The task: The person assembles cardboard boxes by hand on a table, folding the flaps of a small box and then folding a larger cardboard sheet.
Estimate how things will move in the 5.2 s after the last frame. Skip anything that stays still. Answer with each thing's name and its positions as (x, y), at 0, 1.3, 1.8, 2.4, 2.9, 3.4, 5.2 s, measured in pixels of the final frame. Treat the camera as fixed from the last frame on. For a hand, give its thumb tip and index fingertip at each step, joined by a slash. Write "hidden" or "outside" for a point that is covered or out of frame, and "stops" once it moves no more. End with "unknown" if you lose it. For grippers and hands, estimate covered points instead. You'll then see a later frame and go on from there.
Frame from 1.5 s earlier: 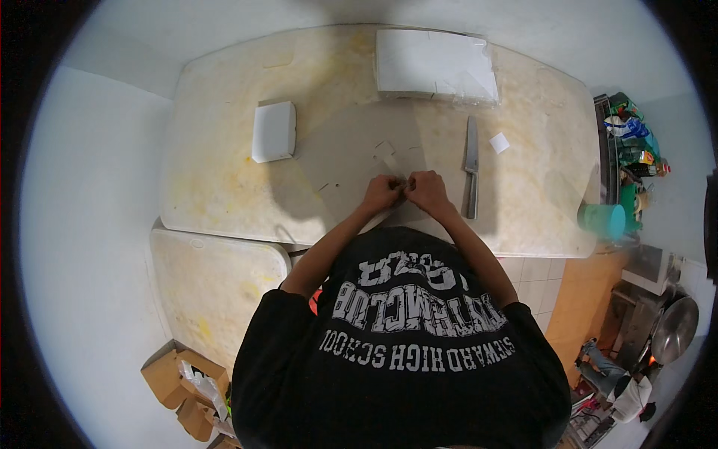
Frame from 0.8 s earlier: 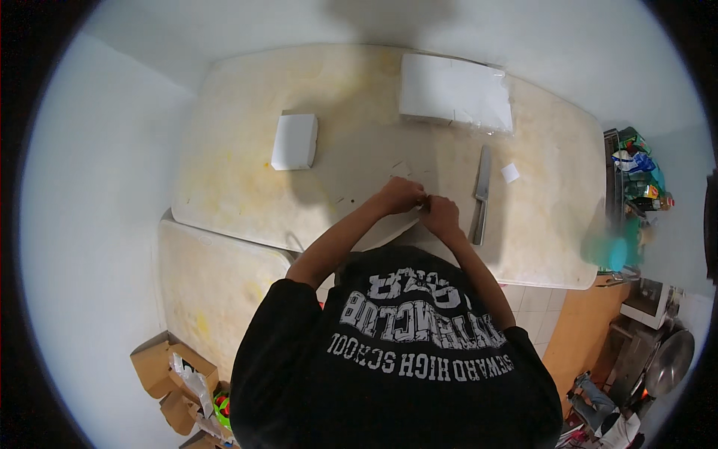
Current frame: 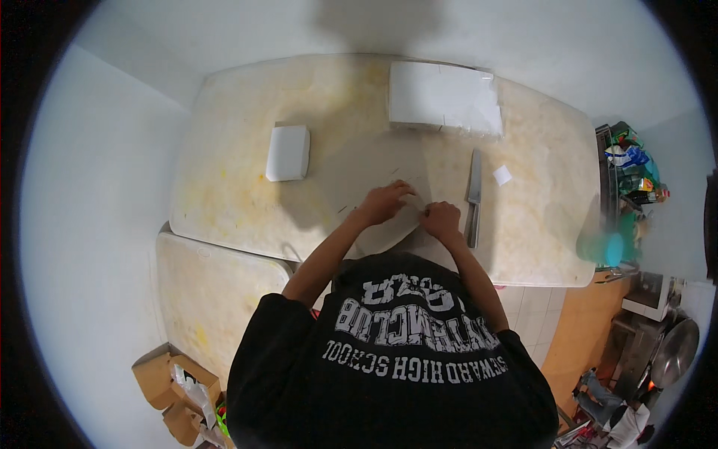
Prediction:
brown and white cardboard box blank: (378, 189) (381, 180) (382, 179) (382, 177) stops
left hand: (401, 203)/(411, 195) (379, 213)/(380, 217) (388, 221)/(386, 228) (385, 216)/(385, 222) (386, 217)/(388, 222) (384, 221)/(382, 228) (383, 217)/(382, 219)
right hand: (424, 212)/(429, 212) (401, 223)/(398, 220) (397, 214)/(406, 213) (393, 211)/(395, 211) (393, 214)/(394, 213) stops

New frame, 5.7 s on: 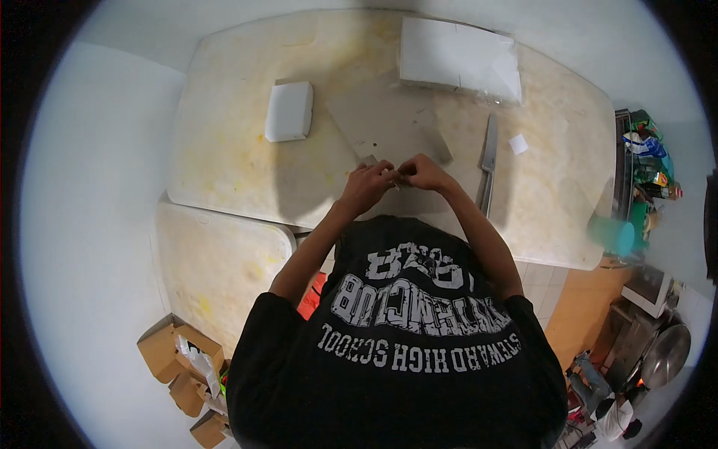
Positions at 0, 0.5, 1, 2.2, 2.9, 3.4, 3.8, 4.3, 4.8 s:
brown and white cardboard box blank: (393, 137) (392, 138) (390, 140) (388, 141) (387, 141) (389, 137) (386, 139) (372, 143) (373, 157)
left hand: (389, 181)/(395, 171) (391, 187)/(404, 183) (399, 190)/(410, 188) (405, 191)/(408, 187) (397, 190)/(407, 186) (397, 192)/(406, 185) (383, 189)/(380, 191) (349, 168)/(334, 144) (347, 195)/(335, 164)
right hand: (404, 178)/(398, 174) (414, 184)/(407, 179) (423, 198)/(420, 193) (422, 194)/(422, 190) (424, 193)/(421, 188) (424, 196)/(420, 189) (445, 144)/(448, 131) (418, 178)/(420, 167) (410, 150)/(414, 143)

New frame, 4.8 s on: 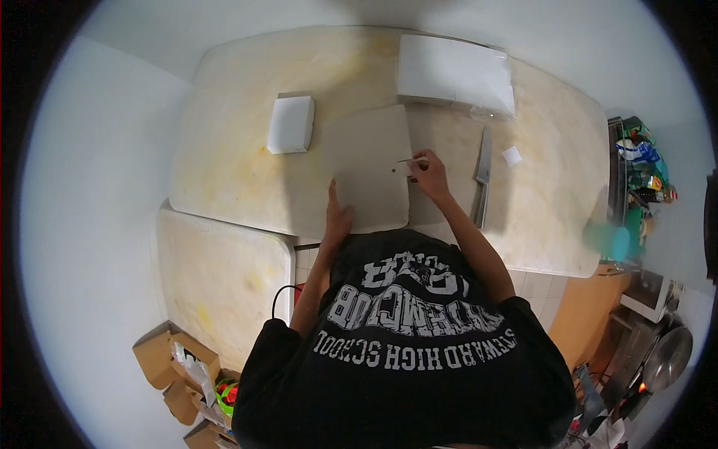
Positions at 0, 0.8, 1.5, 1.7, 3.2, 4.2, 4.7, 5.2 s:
brown and white cardboard box blank: (371, 169) (415, 158) (402, 166) (401, 166) (396, 164) (397, 180) (398, 170) (399, 162)
left hand: (346, 207)/(334, 176) (410, 197)/(418, 186) (375, 193)/(389, 179) (380, 202)/(391, 178) (365, 184)/(369, 177) (363, 191)/(370, 181) (363, 180)/(370, 173) (367, 173)/(366, 168)
right hand: (407, 162)/(411, 156) (435, 182)/(436, 177) (428, 221)/(434, 182) (418, 218)/(421, 174) (436, 179)/(420, 170) (429, 192)/(421, 178) (432, 191)/(423, 175) (433, 179)/(432, 166)

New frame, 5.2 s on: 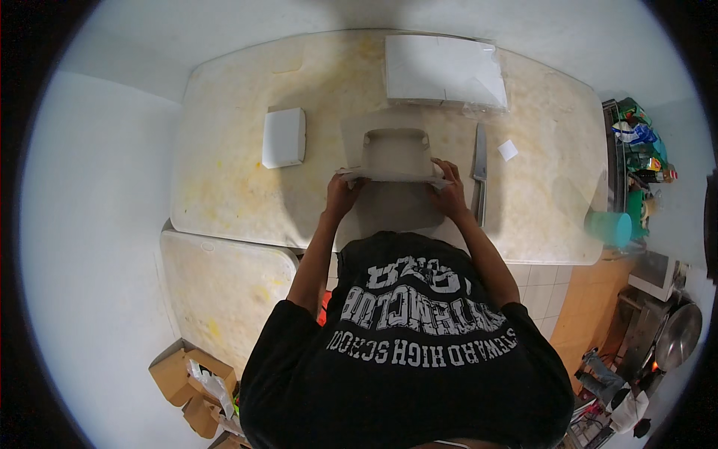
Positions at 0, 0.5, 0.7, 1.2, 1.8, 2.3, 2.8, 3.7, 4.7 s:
brown and white cardboard box blank: (396, 166) (399, 187) (401, 186) (403, 171) (404, 190) (406, 177) (407, 175) (403, 163) (396, 145)
left hand: (365, 179)/(364, 175) (360, 199)/(376, 191) (364, 194)/(379, 187) (368, 178)/(374, 174) (366, 217)/(382, 207) (369, 210)/(385, 195) (380, 245)/(402, 203) (382, 198)/(389, 184) (384, 172)/(370, 168)
right hand: (431, 181)/(429, 168) (434, 195)/(426, 190) (434, 193)/(425, 186) (432, 185)/(434, 183) (440, 220)/(430, 211) (445, 212)/(433, 193) (449, 232)/(431, 202) (427, 208)/(420, 195) (425, 141)/(437, 106)

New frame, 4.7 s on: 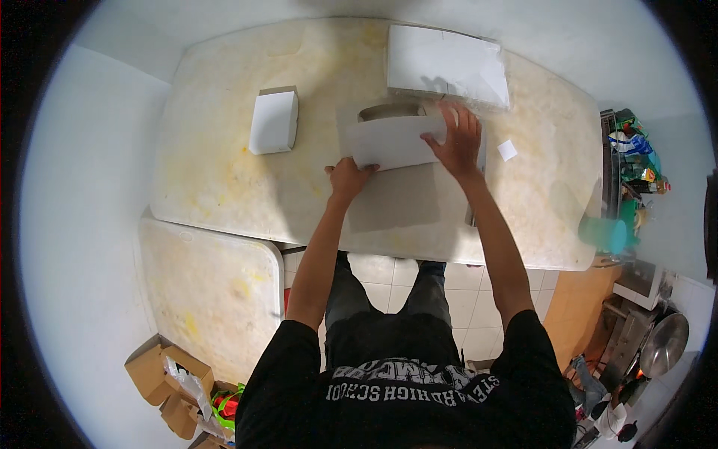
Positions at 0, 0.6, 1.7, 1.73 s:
brown and white cardboard box blank: (393, 137) (395, 138) (387, 173) (385, 174)
left hand: (378, 165)/(363, 161) (376, 171)/(355, 165) (342, 211)/(355, 192) (342, 211)/(354, 194)
right hand: (424, 134)/(441, 98) (413, 164)/(446, 142) (421, 197)/(422, 177) (422, 200)/(421, 180)

